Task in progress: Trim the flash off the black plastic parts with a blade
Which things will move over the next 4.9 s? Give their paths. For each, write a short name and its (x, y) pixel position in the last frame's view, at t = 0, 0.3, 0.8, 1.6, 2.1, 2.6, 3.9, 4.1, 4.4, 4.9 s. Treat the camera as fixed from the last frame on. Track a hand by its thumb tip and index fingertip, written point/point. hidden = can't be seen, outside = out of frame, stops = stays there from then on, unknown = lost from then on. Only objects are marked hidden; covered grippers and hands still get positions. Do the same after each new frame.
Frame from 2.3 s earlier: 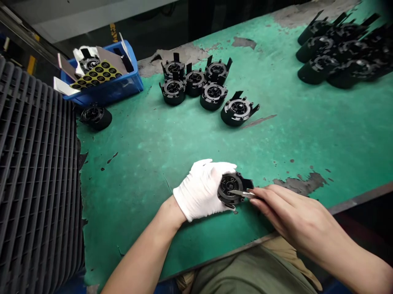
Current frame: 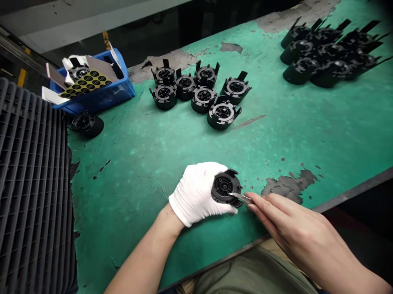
round black plastic part: (225, 188) (226, 191) (230, 195) stops
metal trimming knife: (251, 201) (259, 196) (256, 211) (256, 211) (257, 211) (255, 211) (254, 199) (253, 197) (253, 197) (251, 192)
left hand: (242, 215)/(228, 172) (236, 213)/(232, 171) (237, 214)/(237, 173) (237, 212)/(237, 173) (238, 211)/(237, 173) (237, 212)/(237, 174) (238, 215)/(237, 175) (237, 214)/(236, 175) (237, 214)/(236, 175) (239, 216)/(234, 180)
right hand: (254, 209)/(245, 194) (261, 205)/(247, 187) (267, 221)/(249, 193) (269, 224)/(254, 194) (268, 224)/(249, 193) (268, 224)/(248, 195) (280, 199)/(245, 192) (279, 196)/(240, 192) (280, 195)/(239, 189) (265, 188)/(239, 192)

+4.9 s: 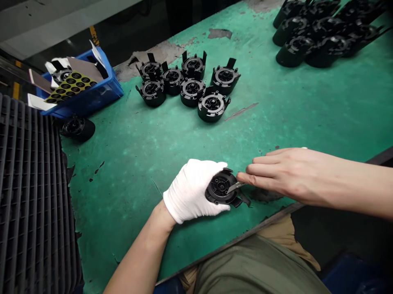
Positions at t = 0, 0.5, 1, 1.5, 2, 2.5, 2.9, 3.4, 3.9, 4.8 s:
round black plastic part: (222, 188) (222, 188) (223, 183) (224, 182) (225, 181) stops
metal trimming knife: (245, 182) (262, 176) (261, 182) (252, 172) (256, 177) (253, 177) (250, 176) (251, 174) (250, 175) (251, 182)
left hand: (234, 207)/(228, 171) (234, 207)/(230, 168) (239, 219)/(222, 163) (246, 213)/(224, 174) (241, 207)/(216, 156) (235, 200)/(220, 155) (239, 200)/(222, 160) (238, 200)/(224, 162) (241, 202)/(225, 169) (240, 207)/(227, 166)
right hand: (258, 178)/(233, 183) (284, 173)/(247, 171) (268, 189)/(251, 177) (265, 173)/(244, 167) (265, 179)/(245, 171) (256, 182)/(248, 177) (254, 179)/(248, 176) (256, 179)/(248, 175) (257, 181)/(248, 178) (258, 190)/(256, 190)

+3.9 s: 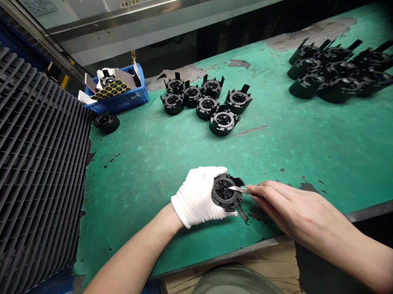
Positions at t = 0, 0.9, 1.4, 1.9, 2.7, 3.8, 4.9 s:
round black plastic part: (226, 192) (227, 193) (229, 193) (230, 191) (232, 198) (232, 198) (234, 200)
metal trimming knife: (251, 191) (251, 198) (252, 200) (254, 199) (259, 198) (257, 199) (259, 202)
left hand: (239, 218)/(228, 182) (237, 224)/(229, 180) (235, 223)/(231, 180) (241, 224)/(222, 184) (242, 228)/(233, 184) (242, 228)/(233, 185) (243, 231)/(232, 182)
right hand: (257, 199)/(249, 194) (257, 206)/(255, 207) (265, 214)/(258, 213) unknown

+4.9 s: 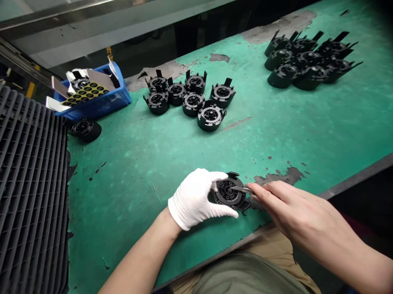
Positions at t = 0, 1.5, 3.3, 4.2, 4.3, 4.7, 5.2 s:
metal trimming knife: (252, 192) (253, 187) (253, 204) (251, 188) (252, 190) (259, 192) (268, 187)
left hand: (241, 222)/(225, 176) (241, 217)/(227, 166) (251, 228)/(222, 195) (239, 213)/(224, 172) (240, 212)/(225, 172) (242, 213)/(226, 174) (235, 203)/(228, 171)
right hand: (273, 195)/(250, 186) (261, 193)/(247, 181) (262, 212)/(248, 198) (273, 194)/(248, 185) (276, 196)/(249, 187) (266, 201)/(252, 189) (267, 195)/(259, 184)

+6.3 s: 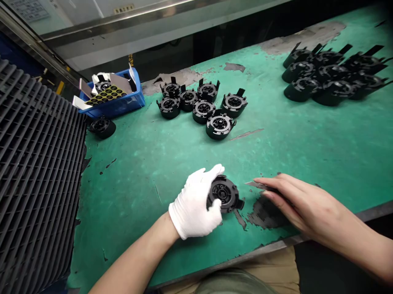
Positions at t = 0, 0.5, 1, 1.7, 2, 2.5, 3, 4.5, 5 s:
metal trimming knife: (265, 186) (246, 190) (244, 185) (244, 187) (245, 189) (247, 192) (257, 215) (251, 214) (259, 209)
left hand: (219, 203)/(223, 168) (240, 236)/(229, 182) (241, 229)/(231, 195) (240, 232)/(230, 189) (239, 231)/(231, 183) (239, 232)/(231, 182) (241, 234)/(230, 178) (238, 229)/(232, 180) (238, 229)/(234, 181)
right hand: (266, 194)/(252, 184) (252, 188)/(236, 184) (255, 179)/(230, 184) (259, 179)/(233, 182) (261, 182)/(232, 183) (261, 188)/(237, 190) (259, 222)/(242, 197) (261, 218)/(243, 206) (264, 211)/(244, 196)

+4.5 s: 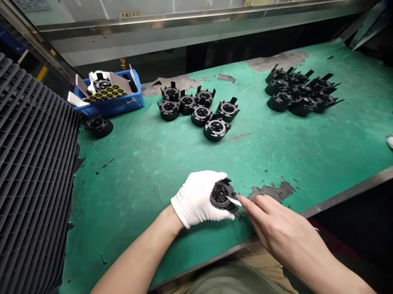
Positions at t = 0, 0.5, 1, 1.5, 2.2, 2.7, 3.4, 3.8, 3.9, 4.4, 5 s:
round black plastic part: (222, 195) (224, 197) (221, 197) (220, 197) (216, 198) (210, 194) (214, 186) (214, 184) (215, 184) (209, 178) (216, 184)
metal trimming knife: (246, 207) (252, 202) (247, 193) (245, 196) (241, 196) (235, 179) (243, 181) (242, 180) (242, 180) (236, 176) (255, 189)
left hand: (234, 223)/(227, 178) (234, 222)/(229, 179) (234, 222)/(231, 186) (233, 220)/(230, 188) (226, 221)/(223, 183) (223, 215)/(208, 182) (231, 200)/(211, 174) (231, 198)/(211, 172) (231, 198)/(212, 172) (223, 191)/(206, 165) (225, 209)/(220, 175)
right hand: (254, 209)/(238, 200) (256, 203)/(239, 191) (249, 197)/(234, 190) (253, 194)/(238, 194) (245, 194)/(236, 196) (239, 183)/(231, 185) (242, 183)/(231, 181) (241, 183)/(231, 182) (240, 182)/(230, 182) (223, 183)/(225, 177) (248, 191)/(240, 182)

